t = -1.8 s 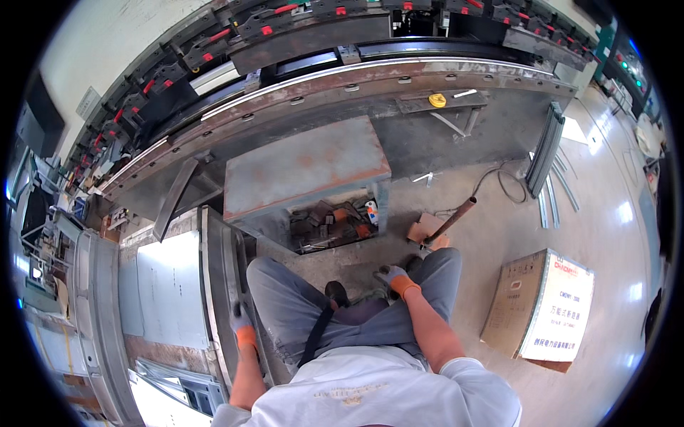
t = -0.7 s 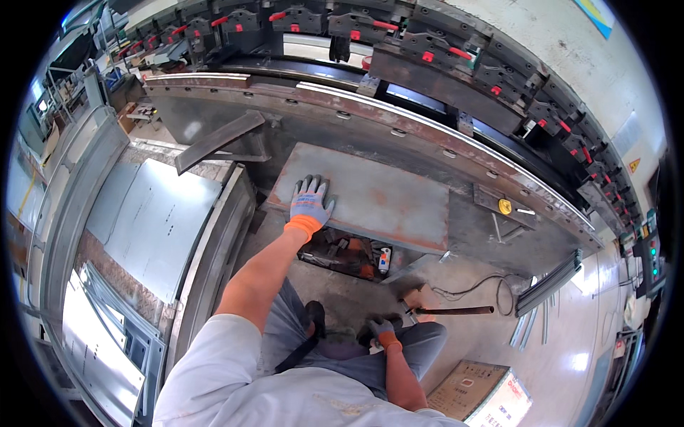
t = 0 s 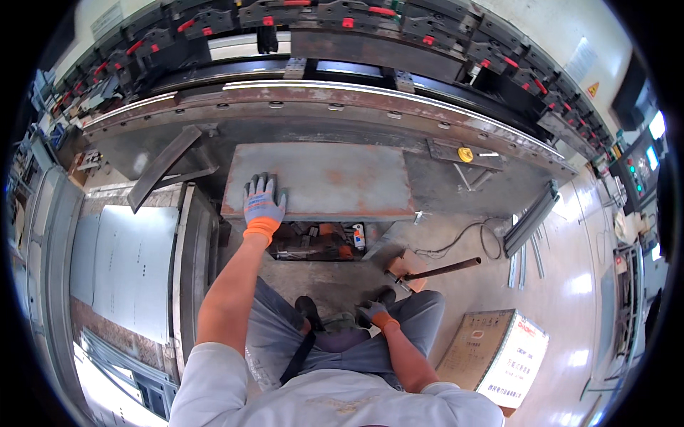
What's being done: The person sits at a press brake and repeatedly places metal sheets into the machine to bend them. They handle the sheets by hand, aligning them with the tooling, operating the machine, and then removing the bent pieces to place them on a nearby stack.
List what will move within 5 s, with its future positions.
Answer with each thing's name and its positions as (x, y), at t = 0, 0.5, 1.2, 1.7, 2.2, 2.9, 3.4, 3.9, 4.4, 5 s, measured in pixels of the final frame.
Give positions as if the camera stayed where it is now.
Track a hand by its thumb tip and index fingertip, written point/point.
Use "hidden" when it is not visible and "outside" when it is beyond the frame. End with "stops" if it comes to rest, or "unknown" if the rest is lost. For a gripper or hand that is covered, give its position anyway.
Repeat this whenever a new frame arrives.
long steel V-groove die bar: (337, 86) (337, 86) (337, 86) (368, 102) (369, 113) (365, 120) (369, 119) (373, 122) (366, 116) (355, 116)
left hand: (283, 194)/(269, 177) (282, 195)/(271, 177) (265, 174)/(256, 156) (267, 96)/(264, 83) (261, 108)/(259, 89) (263, 114)/(259, 96) (262, 115)/(259, 96) (249, 113)/(253, 99) (257, 112)/(259, 100) (248, 111)/(253, 103)
right hand: (356, 308)/(361, 305) (353, 306)/(359, 302) (423, 234)/(425, 225) (443, 106)/(450, 106) (441, 107)/(445, 109) (440, 106)/(446, 110) (438, 106)/(443, 110) (435, 106)/(440, 111) (435, 102)/(447, 97) (243, 89)/(254, 76)

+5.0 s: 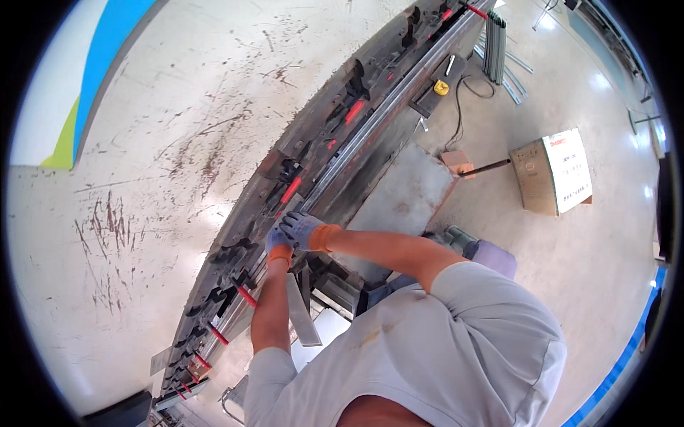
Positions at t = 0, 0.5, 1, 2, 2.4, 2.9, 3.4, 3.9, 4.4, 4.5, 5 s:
long steel V-groove die bar: (353, 147) (358, 150) (356, 155) (351, 152) (342, 163) (351, 190) (387, 228) (395, 230) stops
left hand: (297, 231)/(287, 221) (291, 236)/(287, 234) (294, 233)/(288, 228) (292, 241)/(282, 235) (287, 251)/(278, 242) (278, 274)/(265, 263) (313, 312)/(305, 305) (322, 313)/(318, 305) (325, 309)/(320, 299) (326, 308)/(320, 298) (334, 311)/(321, 298)
right hand: (296, 239)/(285, 223) (285, 235)/(282, 230) (289, 231)/(288, 228) (296, 233)/(292, 217) (367, 130)/(355, 136) (363, 161)/(357, 169) (382, 214)/(381, 224) (412, 96)/(412, 94) (395, 106)/(395, 106) (384, 123)/(384, 123) (364, 161)/(365, 152)

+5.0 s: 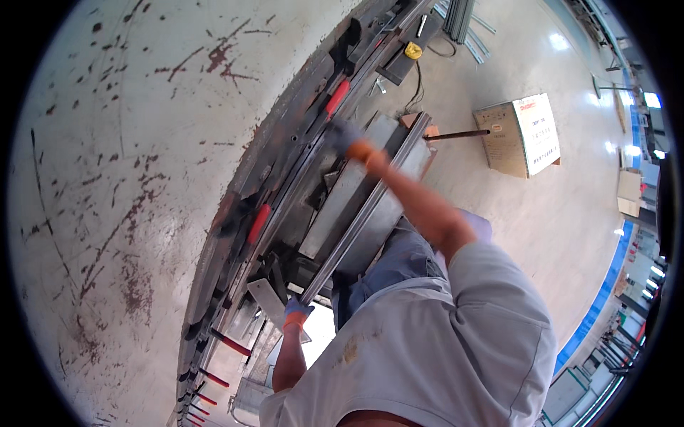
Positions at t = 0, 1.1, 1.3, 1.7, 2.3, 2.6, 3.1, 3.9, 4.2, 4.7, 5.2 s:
long steel V-groove die bar: (367, 208) (373, 202) (372, 203) (370, 203) (377, 210) (388, 208) (389, 211) (379, 205) (367, 195) (345, 164) (328, 158)
left hand: (318, 306)/(301, 295) (325, 295)/(308, 285) (326, 294)/(310, 285) (324, 297)/(309, 284) (310, 311)/(293, 303) (322, 318)/(302, 308) (324, 316)/(306, 307) (327, 325)/(314, 319) (323, 322)/(305, 309) (317, 299)/(308, 295) (281, 300)/(280, 289)
right hand: (324, 143)/(324, 131) (310, 157)/(304, 139) (286, 209)/(275, 190) (296, 286)/(295, 279) (397, 177)/(377, 183) (417, 180)/(392, 190) (431, 170)/(401, 179) (406, 166)/(379, 180) (379, 163)/(364, 176) (345, 134)/(352, 138) (324, 143)/(326, 148)

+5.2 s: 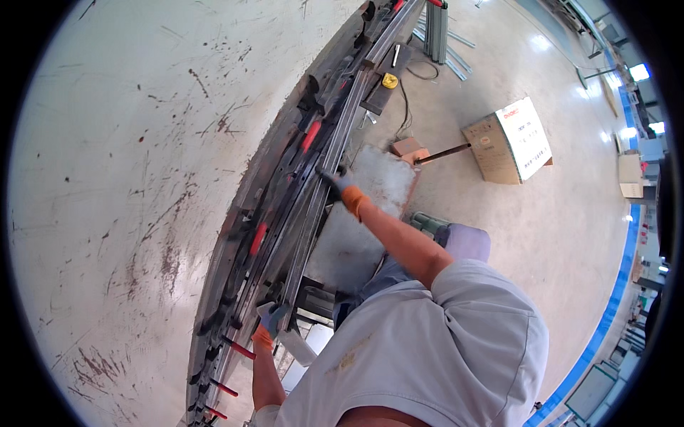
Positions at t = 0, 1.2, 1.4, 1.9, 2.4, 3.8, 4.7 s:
long steel V-groove die bar: (323, 187) (302, 186) (303, 182) (303, 170) (305, 163) (286, 205) (286, 205)
left hand: (287, 318)/(287, 308) (265, 279)/(249, 269) (267, 280)/(249, 269) (270, 271)/(247, 259) (270, 264)/(247, 257) (339, 307)/(329, 303) (368, 322)/(368, 321)
right hand: (318, 173)/(321, 178) (288, 199)/(305, 204) (298, 190)/(313, 184) (280, 181)/(283, 175) (286, 189)/(293, 182) (440, 203)/(444, 192) (377, 293)/(365, 279)

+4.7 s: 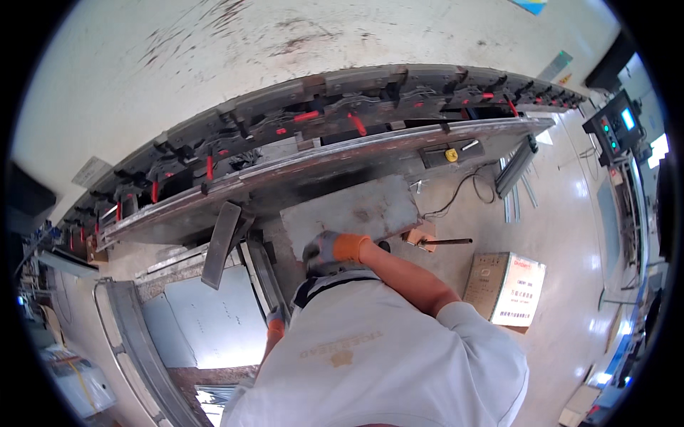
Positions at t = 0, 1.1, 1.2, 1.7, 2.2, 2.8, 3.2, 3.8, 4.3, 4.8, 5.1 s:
red clamp lever: (118, 211) (118, 211) (118, 211) (118, 211) (118, 211) (118, 211) (118, 211) (118, 211) (121, 197) (129, 190) (134, 186)
left hand: (283, 295)/(283, 297) (290, 203)/(306, 203) (298, 182)/(320, 182) (305, 134)/(324, 110) (232, 158)/(244, 132) (160, 193)/(169, 170) (149, 195)/(159, 178) (115, 220)/(111, 214) (125, 173)/(105, 183) (113, 183)/(98, 186) (130, 215)/(123, 214)
right hand: (323, 244)/(324, 231) (370, 241)/(372, 241) (399, 249)/(399, 253) (447, 286)/(442, 290) (437, 240)/(434, 243) (253, 201)/(253, 192) (194, 189)/(191, 182) (182, 184)/(180, 188) (184, 188)/(182, 186) (182, 185)/(182, 183) (214, 211)/(215, 206)

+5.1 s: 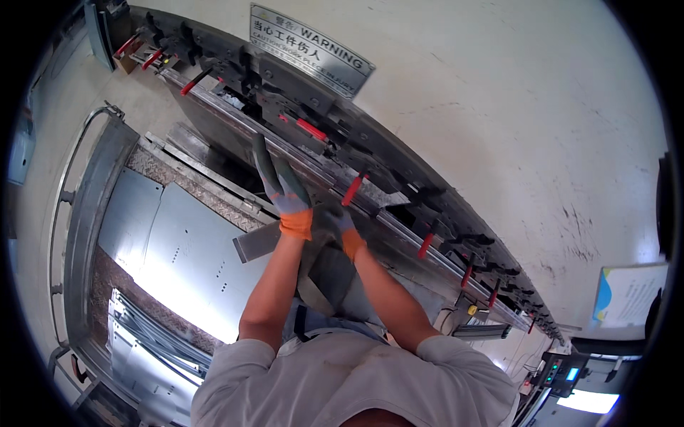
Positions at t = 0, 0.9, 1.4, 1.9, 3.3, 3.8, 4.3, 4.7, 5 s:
left hand: (282, 161)/(264, 140) (283, 310)/(284, 313) (347, 292)/(337, 278) (338, 296)/(335, 285) (311, 288)/(312, 285) (305, 295)/(305, 291) (303, 297)/(304, 291) (305, 298)/(304, 292) (302, 296)/(299, 288)
right hand: (324, 215)/(324, 207) (388, 363)/(385, 364) (400, 347)/(403, 341) (416, 324)/(424, 313) (413, 315)/(418, 308) (338, 301)/(344, 295) (343, 287)/(349, 283) (337, 285)/(341, 281) (335, 302)/(334, 302)

